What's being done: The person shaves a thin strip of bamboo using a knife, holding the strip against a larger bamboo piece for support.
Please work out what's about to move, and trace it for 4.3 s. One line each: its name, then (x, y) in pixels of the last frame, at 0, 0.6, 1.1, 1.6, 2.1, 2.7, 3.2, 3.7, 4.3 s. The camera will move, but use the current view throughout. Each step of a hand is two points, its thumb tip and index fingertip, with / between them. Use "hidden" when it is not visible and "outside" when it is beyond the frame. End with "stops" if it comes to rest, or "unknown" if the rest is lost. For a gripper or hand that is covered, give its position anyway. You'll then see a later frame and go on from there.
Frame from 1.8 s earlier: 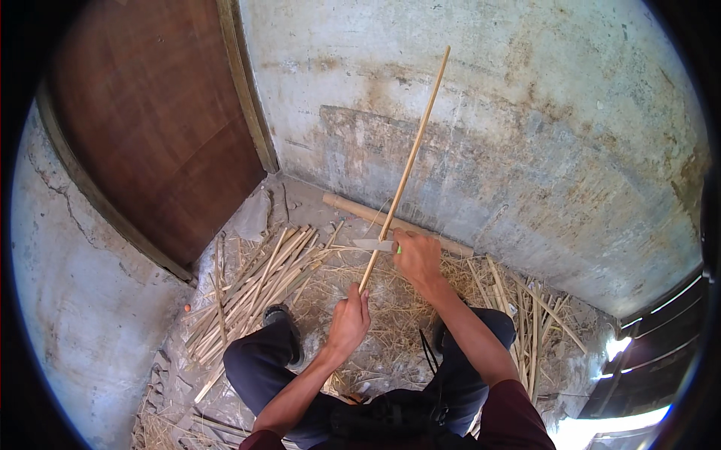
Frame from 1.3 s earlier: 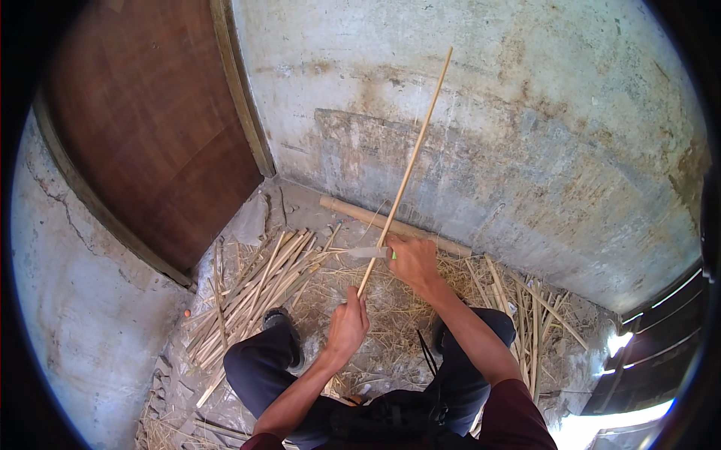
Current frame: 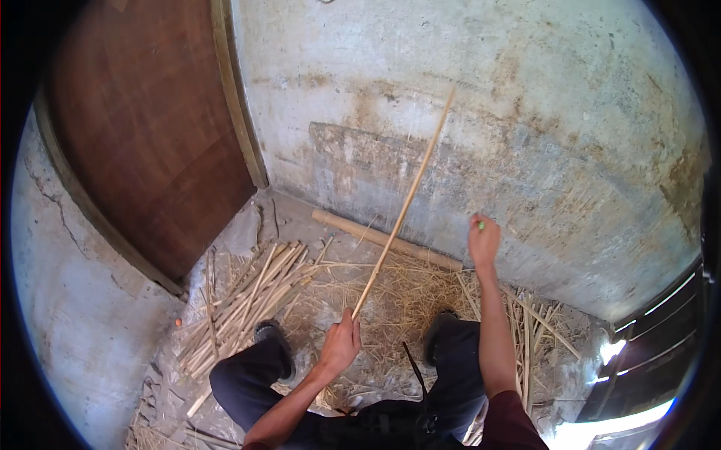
long thin bamboo strip: (404, 210) (406, 206) (406, 204) (410, 204) (417, 205) (414, 205) (422, 215) (407, 208) (435, 217)
small knife with green handle: (479, 219) (374, 275) (401, 256) (428, 240) (383, 273) (382, 275) (434, 234) (379, 278) (445, 225)
left hand: (358, 322)/(353, 315) (360, 319)/(354, 317) (361, 321)/(354, 319) (362, 317)/(357, 318) (359, 312)/(361, 328) (363, 318)/(358, 324) (365, 324)/(359, 330) (360, 316)/(356, 323) (370, 328)/(362, 335)
right hand: (476, 216)/(476, 214) (388, 276)/(385, 269) (414, 247)/(413, 243) (425, 242)/(423, 239) (393, 275)/(390, 272) (393, 271)/(393, 265) (437, 239)/(435, 236) (390, 276)/(390, 272) (447, 228)/(445, 228)

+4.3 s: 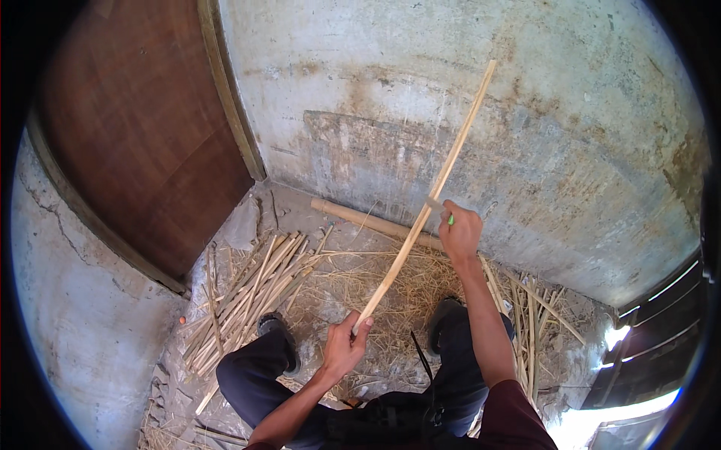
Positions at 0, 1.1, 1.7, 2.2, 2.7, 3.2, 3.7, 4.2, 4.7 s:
long thin bamboo strip: (430, 202) (420, 221) (397, 232) (363, 237) (362, 238) (366, 238) (363, 236) (366, 238) (371, 239)
small knife with green handle: (442, 210) (457, 201) (422, 213) (388, 238) (354, 273) (363, 259) (349, 279) (358, 268) (368, 253)
left hand: (369, 320)/(361, 327) (353, 325)/(347, 330) (355, 311)/(355, 311) (340, 300)/(340, 307) (339, 300)/(338, 307) (341, 303)/(338, 309) stops
right hand: (443, 213)/(442, 213) (441, 206)/(427, 201) (406, 222)/(409, 215) (389, 251)/(398, 233) (360, 284)/(363, 280) (370, 269)/(373, 266) (357, 288)/(358, 286) (365, 274)/(368, 273) (377, 262)/(378, 259)

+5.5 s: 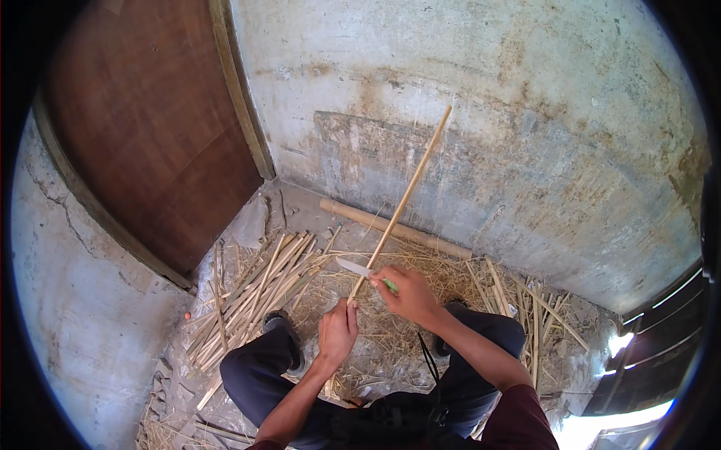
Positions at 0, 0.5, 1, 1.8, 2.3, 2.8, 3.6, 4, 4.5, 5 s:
long thin bamboo strip: (382, 242) (381, 242) (380, 242) (382, 242) (387, 244) (391, 245) (399, 252) (394, 248) (391, 252) (391, 255)
small knife with green handle: (367, 273) (362, 283) (388, 248) (366, 280) (385, 258) (381, 268) (436, 221) (392, 264) (416, 235) (429, 222)
right hand: (377, 283)/(378, 280) (371, 292)/(372, 288) (396, 257)/(397, 255) (375, 288)/(375, 284) (392, 268)/(393, 265) (392, 276)/(391, 274) (440, 228)/(441, 228) (401, 270)/(401, 269) (420, 243)/(421, 242) (437, 227)/(437, 225)

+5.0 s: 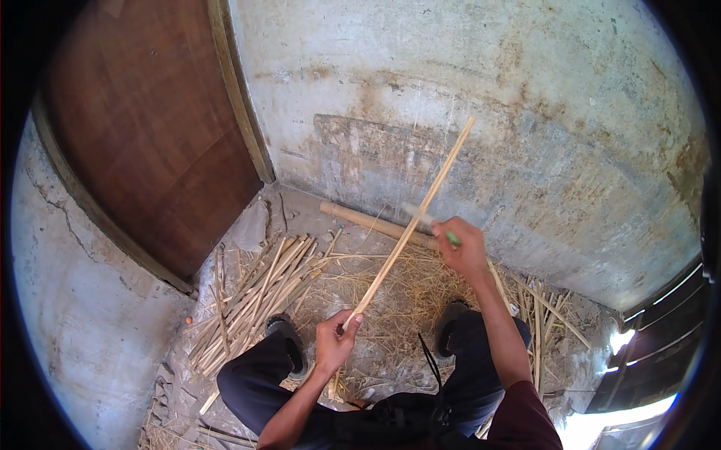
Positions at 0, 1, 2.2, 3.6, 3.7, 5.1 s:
long thin bamboo strip: (393, 256) (405, 272) (379, 247) (384, 248) stops
small knife with green handle: (431, 223) (488, 188) (386, 259) (385, 271) stops
left hand: (360, 317)/(359, 315) (366, 329)/(364, 326) (341, 308)/(349, 323) (353, 312)/(352, 317) (353, 311)/(352, 316) (361, 314)/(354, 307)
right hand: (439, 228)/(439, 226) (489, 188)/(490, 189) (392, 274)/(393, 266) (394, 276)/(394, 273) (390, 283)/(389, 280) (393, 284)/(391, 281)

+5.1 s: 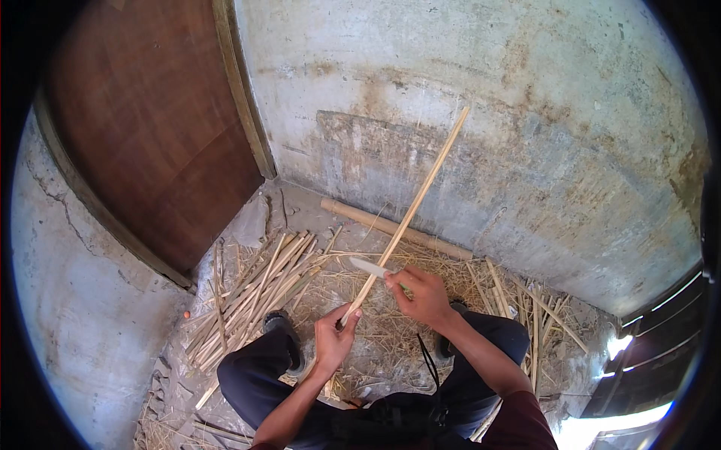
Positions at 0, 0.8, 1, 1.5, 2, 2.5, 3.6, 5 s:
long thin bamboo strip: (389, 250) (396, 252) (396, 252) (395, 254) (395, 255) (398, 256) (395, 245) (413, 249)
small knife with green handle: (384, 273) (414, 246) (396, 267) (406, 253) (434, 234) (503, 197) (399, 268) (391, 293)
right hand: (393, 284)/(391, 281) (419, 256)/(419, 254) (405, 277)/(404, 273) (416, 263)/(413, 260) (442, 242)/(439, 239) (505, 204)/(504, 204) (405, 279)/(403, 275) (401, 303)/(399, 298)

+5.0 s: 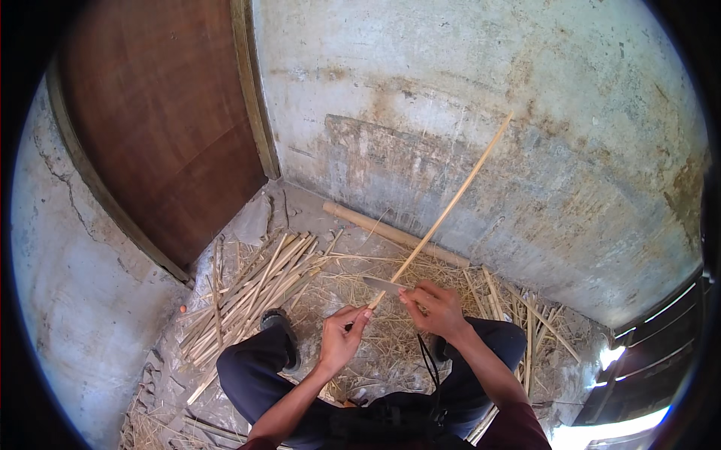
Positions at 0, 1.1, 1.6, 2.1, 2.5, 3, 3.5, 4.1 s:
long thin bamboo strip: (417, 251) (434, 260) (441, 221) (264, 196) (258, 258) hidden hidden hidden
small knife with green handle: (397, 289) (512, 230) (537, 271) (536, 268) (531, 268) (522, 365) hidden hidden
left hand: (369, 314)/(370, 307) (380, 315)/(380, 308) (427, 242)/(425, 227) (238, 226)/(235, 220) (225, 292)/(215, 276) (256, 307)/(253, 308) (289, 283)/(285, 280) (289, 294)/(282, 291)
right hand: (406, 299)/(404, 294) (516, 240)/(518, 235) (536, 270)/(537, 266) (533, 274)/(535, 269) (530, 273)/(536, 268) (509, 365)/(511, 359) (492, 403)/(490, 406) (511, 388)/(516, 387)

